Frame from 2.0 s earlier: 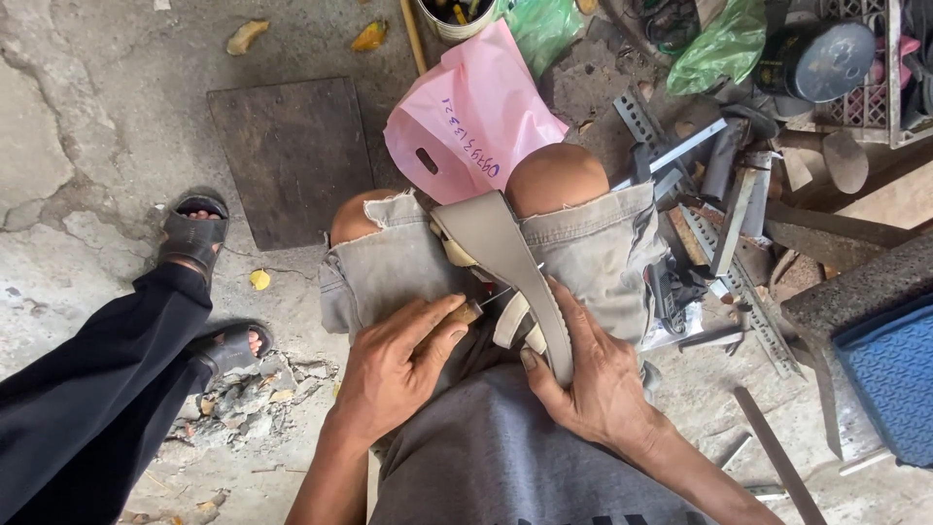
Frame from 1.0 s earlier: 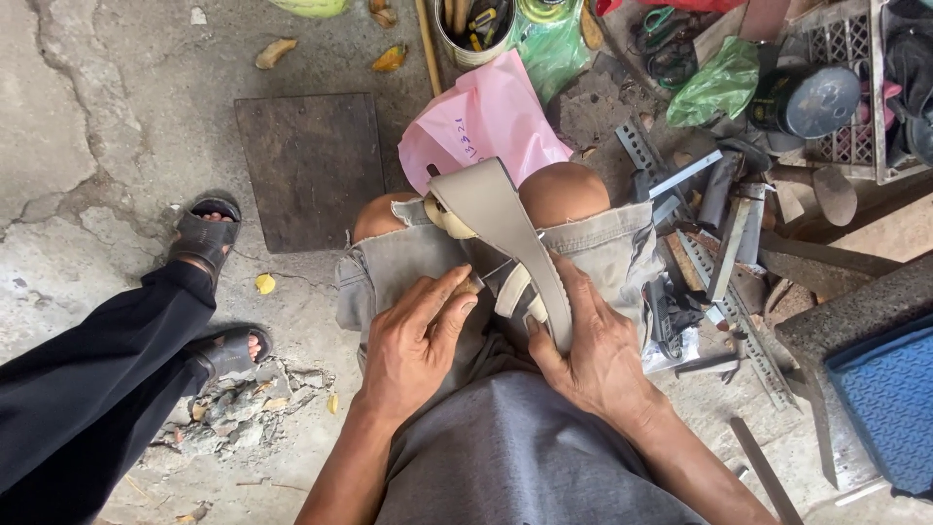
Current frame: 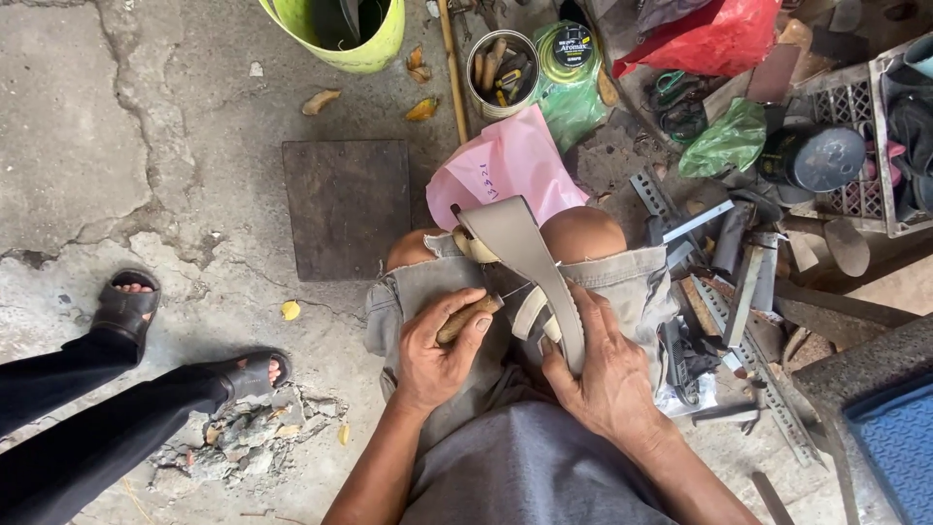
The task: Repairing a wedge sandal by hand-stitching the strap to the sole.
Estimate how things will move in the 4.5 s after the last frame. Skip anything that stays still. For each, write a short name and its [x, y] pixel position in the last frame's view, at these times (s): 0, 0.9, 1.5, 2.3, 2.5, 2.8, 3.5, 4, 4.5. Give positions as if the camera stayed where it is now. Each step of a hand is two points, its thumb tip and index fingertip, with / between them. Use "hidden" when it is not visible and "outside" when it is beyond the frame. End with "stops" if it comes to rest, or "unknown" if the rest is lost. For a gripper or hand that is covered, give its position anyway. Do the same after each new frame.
beige wedge sandal: [531, 270] [544, 184] [550, 183] [541, 202] [540, 203] [541, 206] [537, 211] [532, 209] [525, 208]
left hand: [484, 319]/[482, 292] [502, 252]/[505, 228] [514, 239]/[520, 217] [507, 246]/[514, 230] [507, 247]/[513, 231] [508, 251]/[514, 235] [503, 255]/[510, 239] [501, 258]/[502, 244] [487, 252]/[490, 241]
right hand: [548, 347]/[573, 284] [563, 285]/[599, 201] [570, 280]/[609, 191] [560, 288]/[591, 206] [556, 289]/[590, 207] [557, 290]/[587, 211] [558, 296]/[586, 212] [562, 299]/[580, 208] [554, 294]/[580, 197]

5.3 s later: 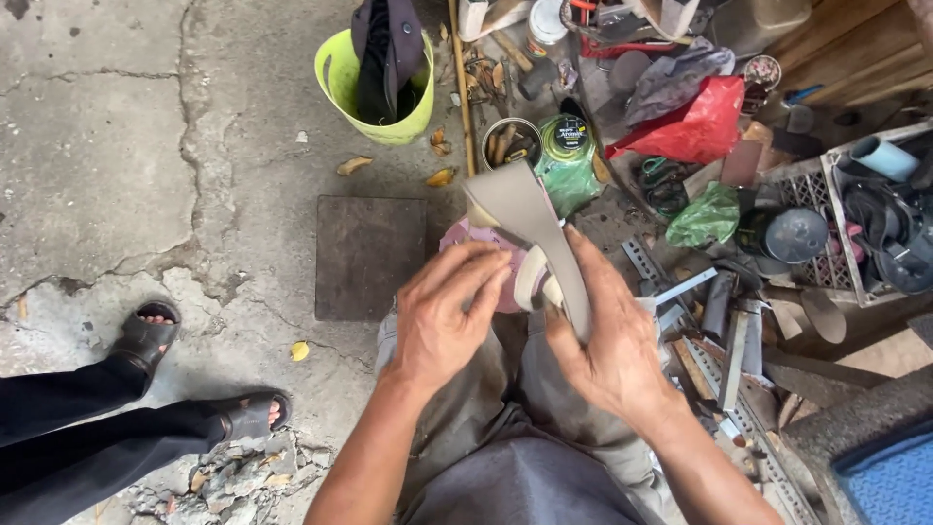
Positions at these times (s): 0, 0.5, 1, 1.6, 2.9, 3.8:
beige wedge sandal: [536, 238] [522, 193] [511, 210] [537, 262] [570, 300] [585, 306]
wooden-handled stitching awl: hidden hidden hidden [466, 317] [501, 328] [520, 336]
clear plastic bag: hidden hidden hidden [145, 237] [193, 318] [204, 318]
left hand: [506, 269]/[514, 257] [491, 240]/[495, 220] [483, 258]/[487, 239] [413, 306]/[414, 284] [181, 334]/[169, 332] [279, 295]/[264, 283]
right hand: [556, 310]/[577, 236] [543, 283]/[565, 194] [537, 296]/[553, 210] [559, 340]/[575, 268] [557, 347]/[584, 290] [584, 356]/[615, 303]

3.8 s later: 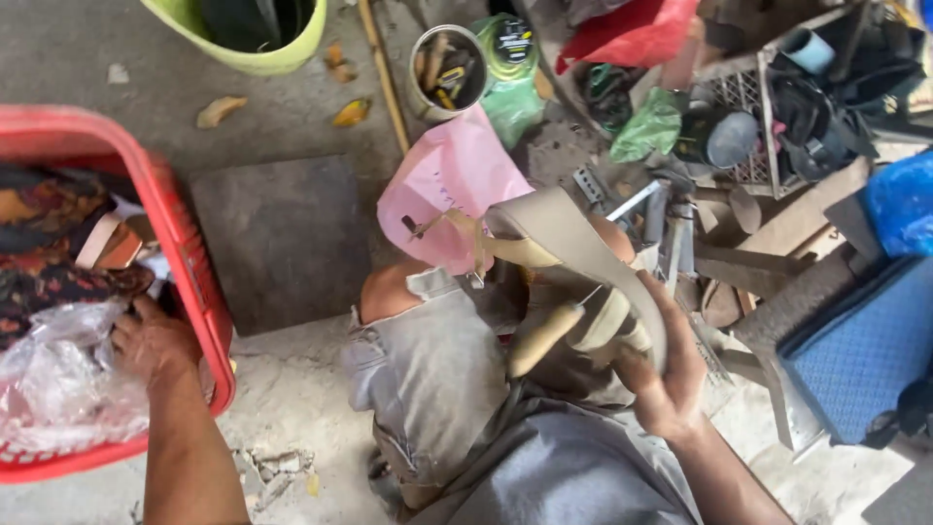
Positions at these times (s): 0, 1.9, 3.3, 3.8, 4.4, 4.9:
beige wedge sandal: [583, 270] [562, 365] [547, 403] stops
wooden-handled stitching awl: [545, 337] hidden [475, 400] stops
clear plastic bag: [66, 376] [60, 434] stops
white thread spool: hidden [801, 289] hidden [795, 333] [777, 337] [474, 361]
yellow thread spool: hidden hidden [143, 369] [23, 397] [113, 372] [236, 258]
left hand: [169, 311]/[138, 301] [583, 417]/[565, 353] [489, 357]/[478, 308] outside outside [322, 387]/[310, 341]
right hand: [629, 350]/[645, 280] [771, 304]/[754, 301] unknown

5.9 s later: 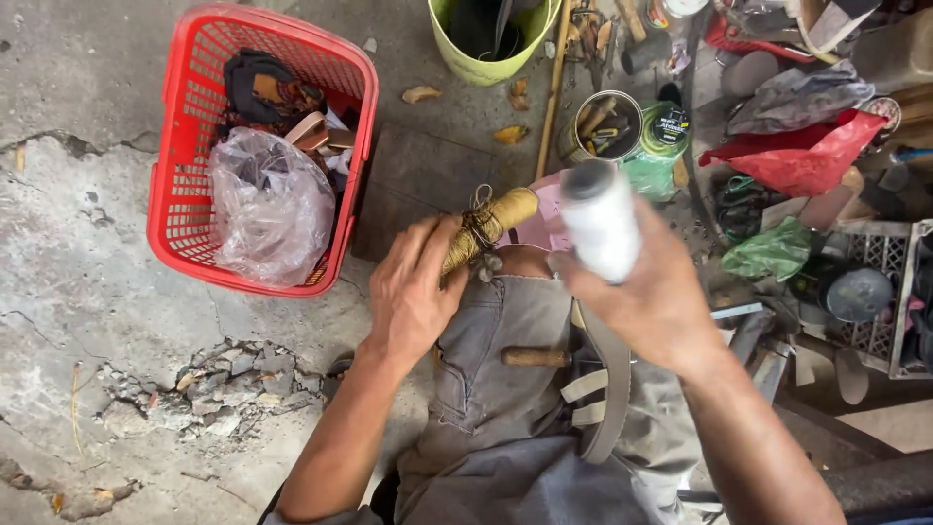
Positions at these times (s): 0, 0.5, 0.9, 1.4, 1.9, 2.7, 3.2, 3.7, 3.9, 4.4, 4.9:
white thread spool: [601, 222] [483, 236] [623, 173] [696, 147] [733, 176] [919, 299] [703, 243] [539, 200] [650, 227] outside [882, 306]
yellow thread spool: [485, 229] [459, 219] [429, 224] [353, 259] [149, 265] [285, 210] hidden hidden hidden hidden hidden
small pale thread bobbin: hidden hidden [543, 208] [584, 200] [595, 221] [732, 277] hidden hidden hidden hidden hidden
left hand: [466, 259]/[452, 216] [457, 270]/[427, 220] [421, 254]/[408, 219] [302, 271]/[323, 273] [46, 269]/[100, 277] [381, 210]/[348, 178] [300, 213]/[317, 205] unknown
right hand: [558, 266]/[574, 226] [465, 274]/[504, 231] [541, 223]/[583, 167] [614, 199]/[630, 175] [629, 232]/[644, 207] [811, 294]/[856, 290] [889, 346]/[891, 317] [539, 273]/[558, 204] [554, 344]/[544, 244] [879, 379]/[914, 382] [881, 315]/outside

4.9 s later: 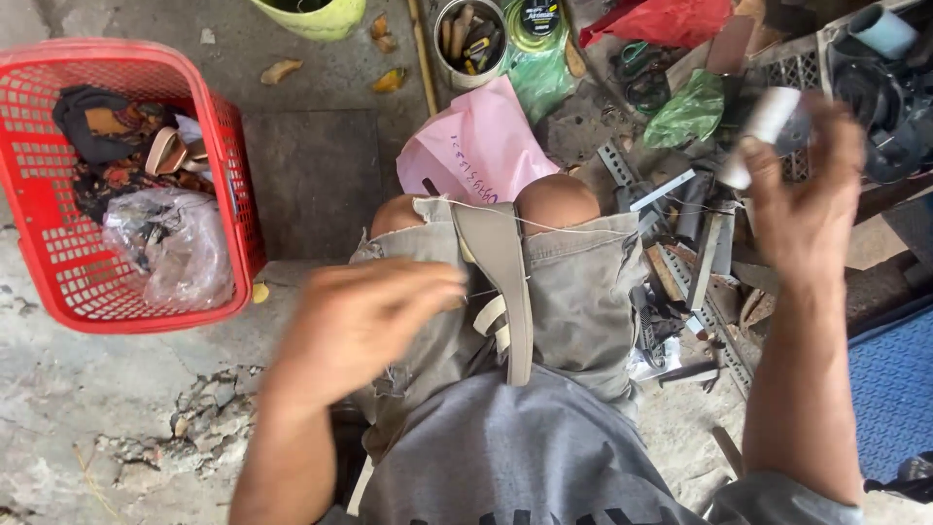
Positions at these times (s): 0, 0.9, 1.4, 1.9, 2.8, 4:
white thread spool: [760, 137] [620, 168] stops
left hand: [440, 294]/[451, 276] [483, 303]/[473, 289] [482, 300]/[482, 309] [494, 305]/[473, 312] [498, 307]/[469, 313] [419, 377]/[429, 374]
right hand: [744, 148]/[794, 109] [588, 309]/[579, 294] [546, 312]/[533, 279] [564, 308]/[534, 268] [553, 313]/[499, 299] [539, 402]/[555, 342]

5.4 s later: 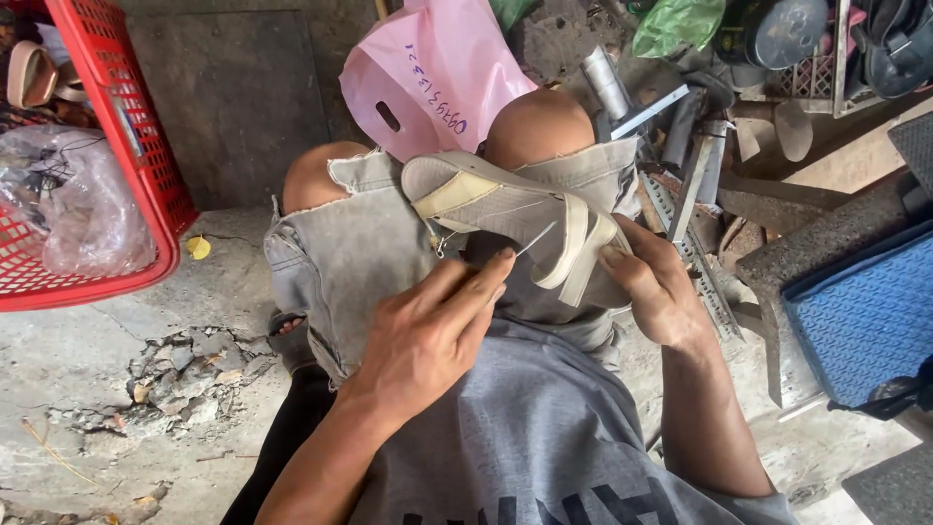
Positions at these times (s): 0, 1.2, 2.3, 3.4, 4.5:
beige wedge sandal: [518, 216] [493, 243] [497, 223] [479, 243] [483, 255]
wooden-handled stitching awl: [503, 260] [458, 280] [464, 256] hidden [347, 303]
left hand: [497, 295]/[509, 255] [430, 302]/[464, 273] [461, 265]/[474, 247] [483, 280]/[460, 276] [403, 287]/[377, 320]
right hand: [608, 254]/[579, 241] [499, 333]/[537, 271] [508, 317]/[536, 246] [527, 259]/[516, 230] [601, 330]/[575, 325]

